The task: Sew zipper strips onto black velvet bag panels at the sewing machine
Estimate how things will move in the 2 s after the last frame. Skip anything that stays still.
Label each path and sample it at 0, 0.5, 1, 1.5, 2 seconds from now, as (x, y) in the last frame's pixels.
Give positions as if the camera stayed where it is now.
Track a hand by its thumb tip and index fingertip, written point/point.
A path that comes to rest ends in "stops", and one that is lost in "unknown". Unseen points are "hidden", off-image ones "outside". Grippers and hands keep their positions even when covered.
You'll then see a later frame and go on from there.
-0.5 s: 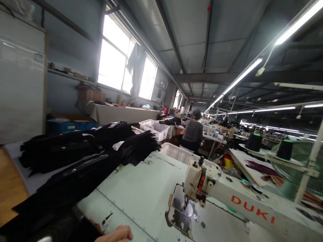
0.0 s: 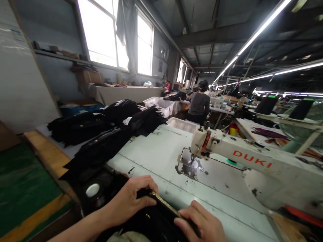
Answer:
black velvet bag piece with gold zipper: (157, 218) (158, 207) (164, 211) (171, 211) (175, 209)
left hand: (161, 199)/(156, 199) (152, 183)/(149, 185) (173, 204)/(178, 193) (171, 195)/(171, 202) (182, 196)/(180, 200)

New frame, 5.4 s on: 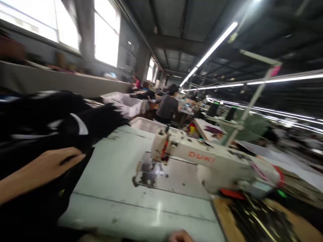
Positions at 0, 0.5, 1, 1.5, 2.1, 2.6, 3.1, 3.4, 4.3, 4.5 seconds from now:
black velvet panel with leather trim and gold rings: hidden hidden (115, 177) (114, 192) (130, 192) (131, 184) stops
black zipper strip with gold teeth: hidden outside (186, 201) (159, 197) (154, 195) (152, 195) (152, 194) (153, 194) (154, 188) (153, 189)

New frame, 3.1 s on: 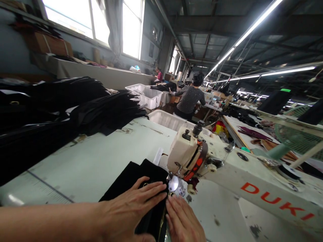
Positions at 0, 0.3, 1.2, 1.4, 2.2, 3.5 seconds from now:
black velvet panel with leather trim and gold rings: (135, 205) (136, 205) (137, 201) (134, 203) (126, 221) (125, 217)
black zipper strip with gold teeth: (164, 223) (164, 223) (167, 212) (165, 213) (162, 240) outside
left hand: outside/(169, 197) outside/(169, 196) (158, 227)/(172, 186) (158, 226)/(172, 186) outside/(162, 224) outside
right hand: (171, 214)/(165, 202) (172, 214)/(166, 202) (172, 203)/(169, 190) (170, 205)/(168, 190) outside/(166, 223) outside

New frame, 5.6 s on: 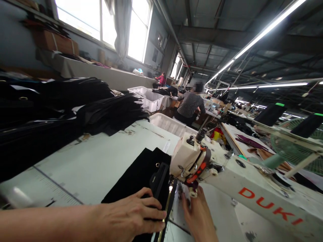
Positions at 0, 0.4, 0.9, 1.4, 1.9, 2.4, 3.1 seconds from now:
black velvet panel with leather trim and gold rings: (141, 190) (140, 194) (138, 193) (143, 192) (140, 192) (145, 182) (150, 164)
black zipper strip with gold teeth: (166, 210) (165, 212) (164, 216) (164, 217) (162, 223) (166, 205) (169, 188)
left hand: outside/(175, 237) outside outside outside outside outside/(169, 220) (154, 236)/(173, 202)
right hand: (184, 195)/(179, 185) (180, 190)/(174, 188) (181, 188)/(176, 183) (181, 187)/(174, 181) (181, 183)/(181, 176) (177, 204)/(172, 189) (180, 212)/(168, 205)

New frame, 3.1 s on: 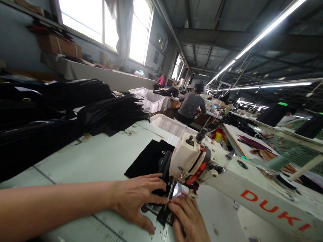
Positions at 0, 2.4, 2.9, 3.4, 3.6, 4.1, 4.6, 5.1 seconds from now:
black velvet panel with leather trim and gold rings: (150, 165) hidden hidden (191, 217) (191, 239) (200, 241) outside outside
black zipper strip with gold teeth: (170, 190) hidden hidden (159, 215) (155, 234) (166, 235) outside outside
plain black velvet panel: hidden (99, 110) (107, 111) (108, 182) (118, 217) (117, 223) (103, 230) outside
left hand: (153, 239)/(173, 204) (97, 93)/(98, 93) (105, 104)/(104, 101) (114, 174)/(102, 180) outside (145, 199)/(157, 184) (138, 203)/(145, 185) (129, 217)/(123, 205)

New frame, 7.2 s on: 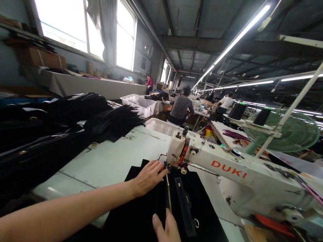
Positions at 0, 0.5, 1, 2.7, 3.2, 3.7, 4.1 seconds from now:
black zipper strip with gold teeth: hidden hidden (169, 195) (166, 187) (167, 186) (166, 191) (167, 188)
plain black velvet panel: (139, 205) (144, 201) (145, 196) (146, 186) stops
left hand: (163, 179)/(165, 175) (159, 184)/(167, 176) (162, 206)/(167, 178) (154, 208)/(170, 182) (153, 209)/(171, 181) (153, 210)/(171, 182) (157, 200)/(171, 177)

